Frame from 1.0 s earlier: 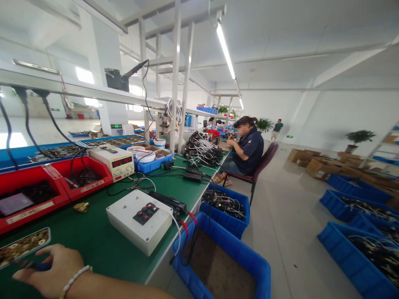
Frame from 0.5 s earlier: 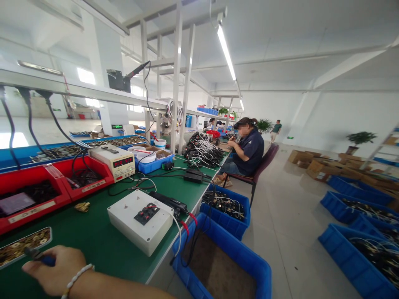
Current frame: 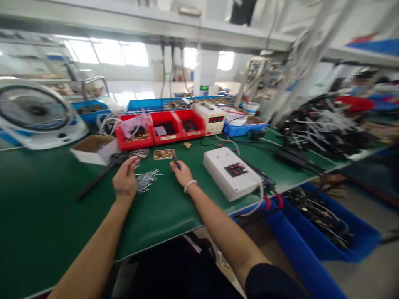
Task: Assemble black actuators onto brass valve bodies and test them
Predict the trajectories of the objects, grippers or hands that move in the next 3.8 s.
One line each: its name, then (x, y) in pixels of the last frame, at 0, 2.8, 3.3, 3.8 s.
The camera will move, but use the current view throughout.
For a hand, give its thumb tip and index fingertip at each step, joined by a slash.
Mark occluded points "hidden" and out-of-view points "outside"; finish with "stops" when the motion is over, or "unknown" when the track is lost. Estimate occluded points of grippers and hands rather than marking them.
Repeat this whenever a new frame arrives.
blue-handled pliers: (177, 164) (163, 163) stops
right hand: (168, 163)/(169, 164) (156, 161)/(161, 163) stops

